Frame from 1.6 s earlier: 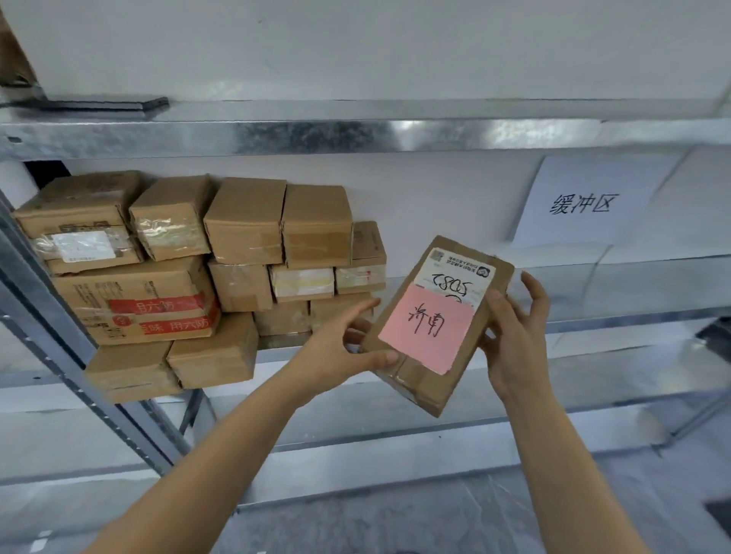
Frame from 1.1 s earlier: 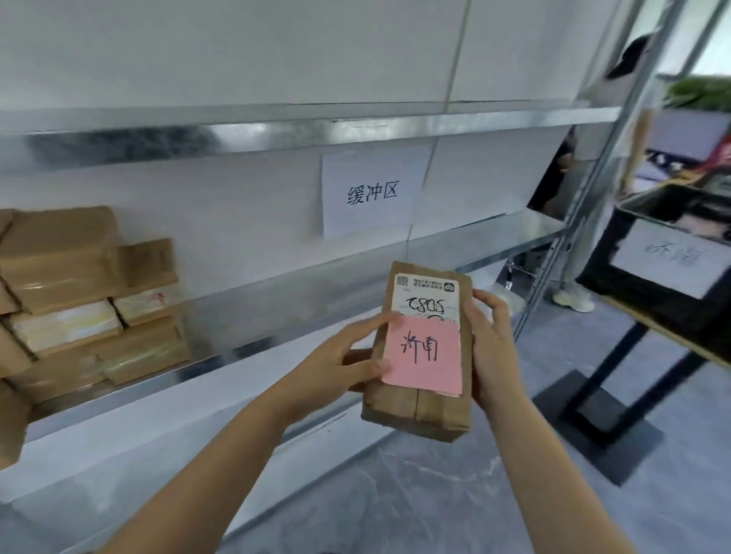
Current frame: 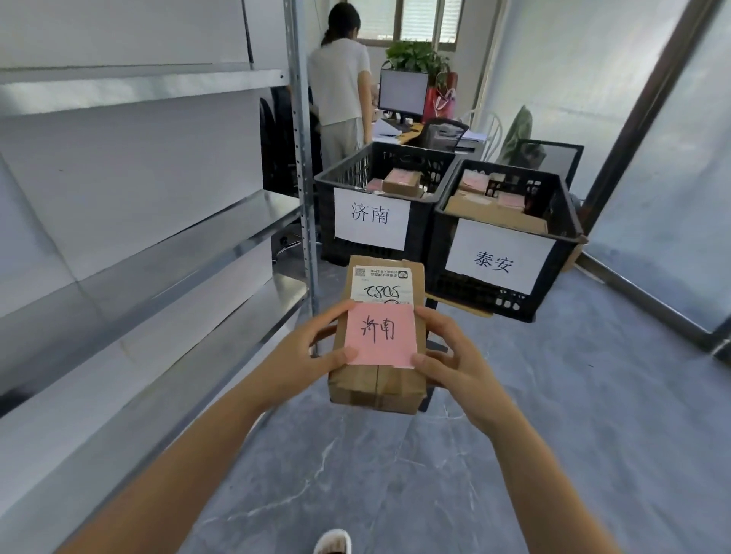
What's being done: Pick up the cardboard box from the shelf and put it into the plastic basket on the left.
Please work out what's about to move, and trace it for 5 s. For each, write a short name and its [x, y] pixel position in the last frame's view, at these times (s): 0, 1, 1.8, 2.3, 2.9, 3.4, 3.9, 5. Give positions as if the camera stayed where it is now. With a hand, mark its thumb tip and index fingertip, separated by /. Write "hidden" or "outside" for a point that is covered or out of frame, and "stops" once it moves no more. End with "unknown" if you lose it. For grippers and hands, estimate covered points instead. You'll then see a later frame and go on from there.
cardboard box with pink note, marked 5082: [380, 334] [430, 144] [411, 186] [414, 203] [414, 203] [409, 218] [409, 226] hidden
left hand: [360, 344]/[355, 295] [364, 176]/[364, 162] [382, 168]/[387, 158] [383, 179]/[389, 169] [383, 179]/[389, 170] [382, 184]/[389, 176] [379, 191]/[386, 183] [336, 179]/[324, 167]
right hand: [409, 352]/[413, 310] [447, 150]/[453, 135] [412, 189]/[417, 174] [411, 209]/[420, 199] [392, 215]/[417, 194] [394, 220]/[421, 207] [398, 225]/[418, 218] [355, 172]/[351, 153]

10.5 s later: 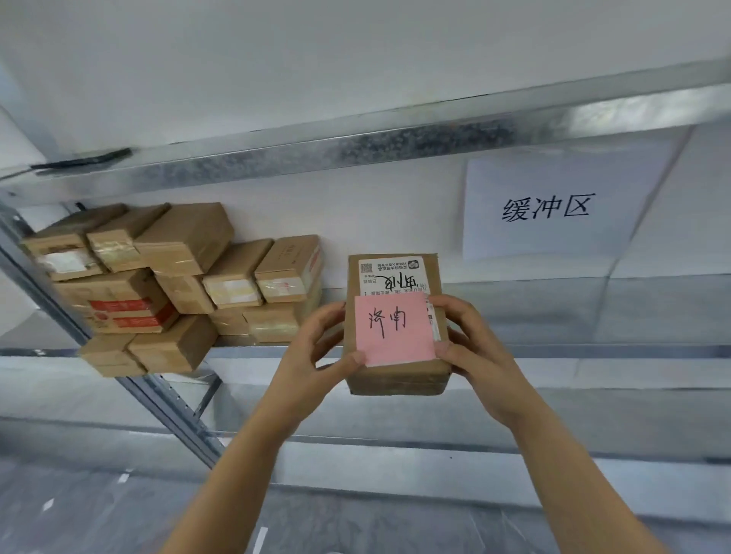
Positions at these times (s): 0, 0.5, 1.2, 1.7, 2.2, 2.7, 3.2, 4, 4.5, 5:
cardboard box with pink note and handwritten characters: [396, 324] [730, 518] hidden hidden hidden outside outside outside outside outside
left hand: [370, 355]/[354, 303] [641, 534]/[608, 398] unknown
right hand: [435, 345]/[426, 299] outside unknown

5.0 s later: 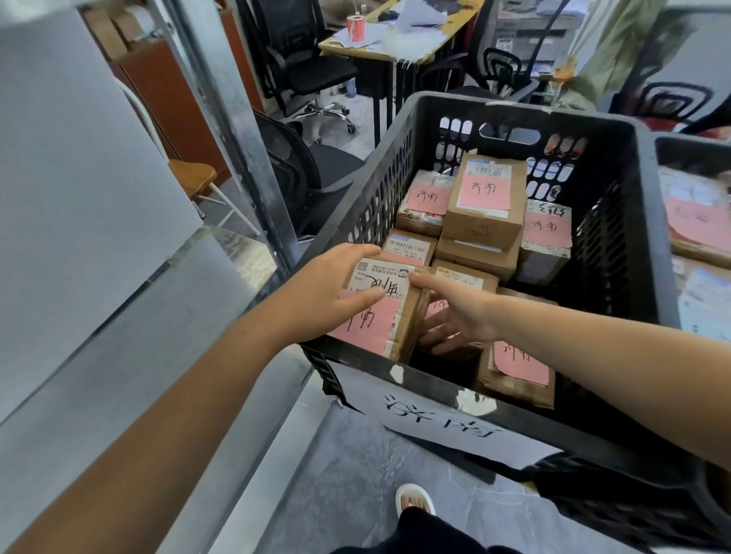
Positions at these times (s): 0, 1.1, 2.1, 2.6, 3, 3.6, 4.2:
cardboard box with pink note and handwritten characters: [377, 308] [403, 242] [396, 265] [405, 291] stops
left hand: [388, 287]/[388, 240] [393, 270]/[390, 221] [362, 327]/[359, 262] outside/[55, 499] unknown
right hand: [407, 279]/[412, 306] [398, 279]/[457, 225] [401, 318]/[418, 245] outside/[154, 454] unknown

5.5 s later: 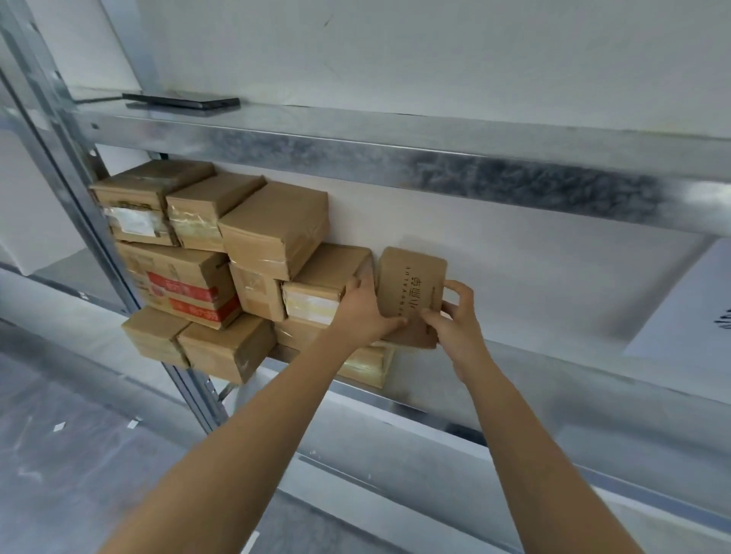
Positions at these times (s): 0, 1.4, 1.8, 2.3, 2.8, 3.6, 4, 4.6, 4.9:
small cardboard box with pink note and barcode: [410, 297] outside hidden hidden hidden hidden hidden hidden hidden
left hand: [407, 320]/[374, 266] outside unknown
right hand: [422, 307]/[438, 284] outside unknown

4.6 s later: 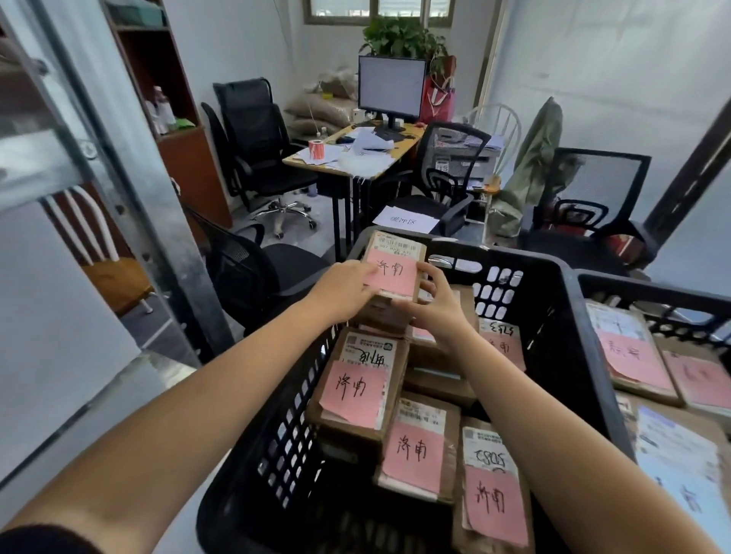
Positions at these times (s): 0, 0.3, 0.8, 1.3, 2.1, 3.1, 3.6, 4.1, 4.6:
small cardboard box with pink note and barcode: [389, 274] [399, 281] [388, 294] [391, 300] [359, 412] hidden hidden hidden hidden
left hand: [376, 281]/[375, 260] [385, 293]/[383, 266] [379, 326]/[378, 316] [386, 332]/[381, 316] outside/[65, 480] unknown
right hand: [392, 303]/[411, 265] [386, 311]/[413, 275] [395, 323]/[399, 304] [399, 327]/[408, 294] outside/[56, 439] unknown

